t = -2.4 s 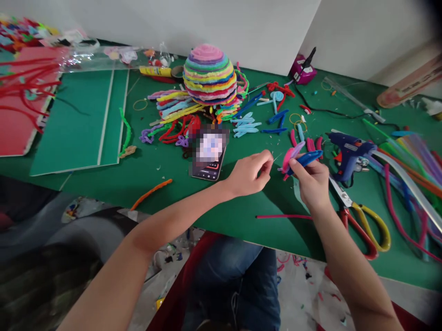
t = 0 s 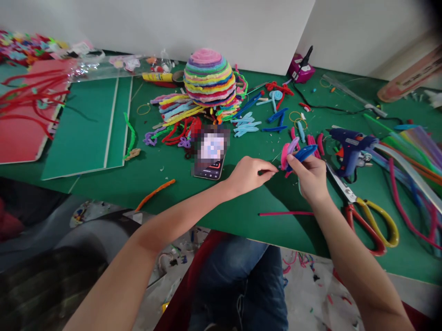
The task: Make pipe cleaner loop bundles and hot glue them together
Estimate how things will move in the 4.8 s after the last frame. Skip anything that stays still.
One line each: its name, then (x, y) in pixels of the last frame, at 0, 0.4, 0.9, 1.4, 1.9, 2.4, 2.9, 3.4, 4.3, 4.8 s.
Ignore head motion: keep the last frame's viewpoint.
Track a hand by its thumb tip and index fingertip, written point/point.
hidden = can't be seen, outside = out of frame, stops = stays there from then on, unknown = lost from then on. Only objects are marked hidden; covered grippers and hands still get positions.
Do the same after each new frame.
pink, purple and blue pipe cleaner loop bundle: (294, 154) (293, 155) (292, 156) (289, 158) (284, 156) (281, 157) (279, 159) (278, 159) (278, 154) (280, 153)
left hand: (272, 172)/(278, 174) (279, 169)/(269, 173) (273, 171)/(275, 163) (284, 173)/(282, 176) (280, 172)/(281, 175) (286, 175)/(282, 176) (285, 173)/(281, 179) (285, 175)/(283, 176) (281, 169)/(281, 175) (284, 169)/(284, 170)
right hand: (287, 157)/(286, 161) (286, 157)/(285, 160) (286, 157)/(285, 159) (279, 162)/(281, 165) (277, 163)/(280, 167) (280, 162)/(287, 175) (277, 165)/(278, 175) (278, 163)/(282, 176) (279, 163)/(281, 172) (281, 161)/(282, 172)

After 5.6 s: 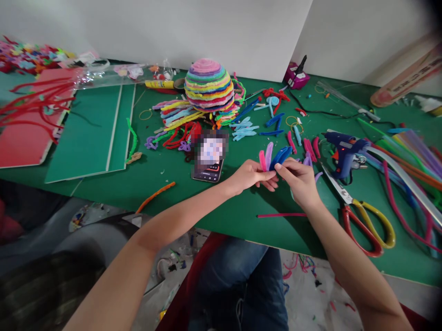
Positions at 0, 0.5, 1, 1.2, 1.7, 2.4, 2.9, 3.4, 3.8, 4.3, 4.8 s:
pink, purple and blue pipe cleaner loop bundle: (274, 158) (274, 159) (274, 158) (275, 156) (276, 156) (277, 155) (276, 156) (278, 154) (279, 153) (285, 151) (281, 152)
left hand: (278, 174)/(277, 182) (280, 172)/(278, 182) (280, 173)/(281, 180) (280, 173)/(280, 178) (281, 169)/(282, 175) (279, 169)/(281, 174) (278, 171)/(279, 177) (281, 169)/(281, 168) (278, 166)/(279, 172) (280, 164)/(278, 161) (278, 167)/(278, 170)
right hand: (275, 166)/(277, 175) (276, 165)/(278, 173) (276, 165)/(278, 174) (277, 164)/(279, 173) (277, 164)/(278, 173) (277, 164)/(278, 173) (275, 166)/(277, 174) (279, 163)/(280, 171) stops

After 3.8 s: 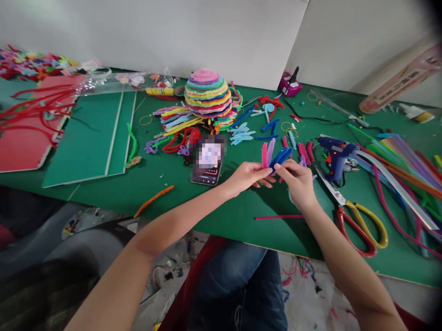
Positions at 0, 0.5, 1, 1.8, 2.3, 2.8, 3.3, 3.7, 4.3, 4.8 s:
left hand: (274, 169)/(275, 175) (275, 167)/(274, 164) (274, 170)/(274, 173) (272, 171)/(266, 177) (273, 173)/(268, 178) (276, 172)/(273, 180) (279, 178)/(272, 185) (278, 178)/(275, 181) (276, 174)/(274, 182) (274, 173)/(272, 183)
right hand: (274, 166)/(275, 173) (279, 164)/(279, 170) (277, 165)/(278, 172) (273, 167)/(276, 176) (273, 167)/(276, 176) (272, 168)/(273, 176) (271, 169)/(275, 180) (273, 168)/(276, 178) (275, 165)/(281, 180) (276, 165)/(278, 178)

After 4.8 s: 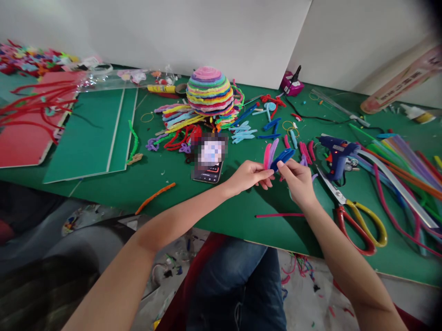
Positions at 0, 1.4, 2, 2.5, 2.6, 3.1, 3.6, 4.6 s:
pink, purple and blue pipe cleaner loop bundle: (276, 156) (280, 156) (277, 158) (278, 158) (278, 158) (277, 157) (279, 158) (284, 151)
left hand: (275, 171)/(273, 181) (231, 182)/(230, 192) (203, 165)/(208, 155) (200, 174)/(204, 172) (200, 173)/(205, 172) (204, 170)/(207, 169) (211, 153)/(210, 156) (287, 166)/(285, 165)
right hand: (277, 163)/(279, 176) (283, 160)/(287, 173) (280, 160)/(284, 173) (281, 161)/(284, 173) (281, 161)/(284, 173) (281, 161)/(283, 173) (282, 160)/(285, 174) (288, 157)/(285, 167)

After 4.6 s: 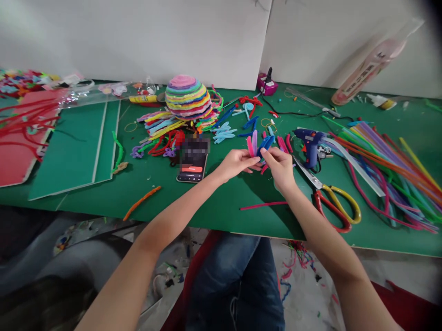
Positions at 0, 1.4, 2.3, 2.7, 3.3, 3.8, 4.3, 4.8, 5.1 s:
pink, purple and blue pipe cleaner loop bundle: (258, 145) (240, 134) (229, 128) (233, 131) (234, 132) (233, 130) (232, 128) (238, 131) (235, 128)
blue hot glue gun: (311, 139) (309, 140) (291, 144) (280, 148) (279, 149) (278, 150) (276, 152) (311, 138) (311, 140)
left hand: (262, 158)/(262, 158) (245, 145)/(248, 147) (242, 138)/(240, 140) (245, 142)/(242, 143) (245, 144)/(243, 146) (245, 141)/(242, 144) (243, 141)/(241, 146) stops
right hand: (261, 149)/(262, 159) (297, 148)/(306, 150) (275, 150)/(279, 150) (267, 153)/(274, 158) (267, 155)/(276, 159) (267, 156)/(277, 160) (269, 157)/(276, 155) (304, 139)/(314, 137) (304, 148)/(322, 147)

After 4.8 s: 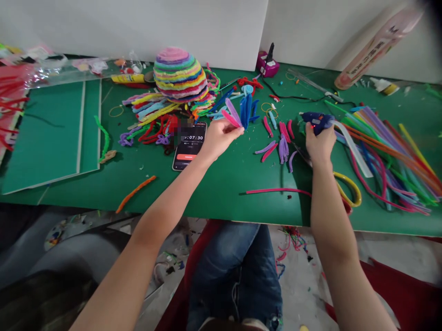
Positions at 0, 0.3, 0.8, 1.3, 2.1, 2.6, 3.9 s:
pink, purple and blue pipe cleaner loop bundle: (239, 114) (236, 111) (247, 113) (252, 119) (259, 126) (261, 128) (258, 131)
short purple pipe cleaner piece: (264, 149) (264, 149) (262, 151) (263, 142) (270, 138) stops
left hand: (244, 129)/(242, 132) (242, 127)/(241, 130) (248, 130)/(245, 133) (253, 135)/(247, 137) (257, 142)/(252, 142) (257, 144)/(253, 145) (258, 147)/(255, 151)
right hand: (308, 124)/(317, 122) (308, 134)/(326, 133) (263, 145)/(271, 146) (266, 139)/(272, 131) (271, 133)/(282, 123) (271, 133)/(279, 125) (269, 132)/(277, 129)

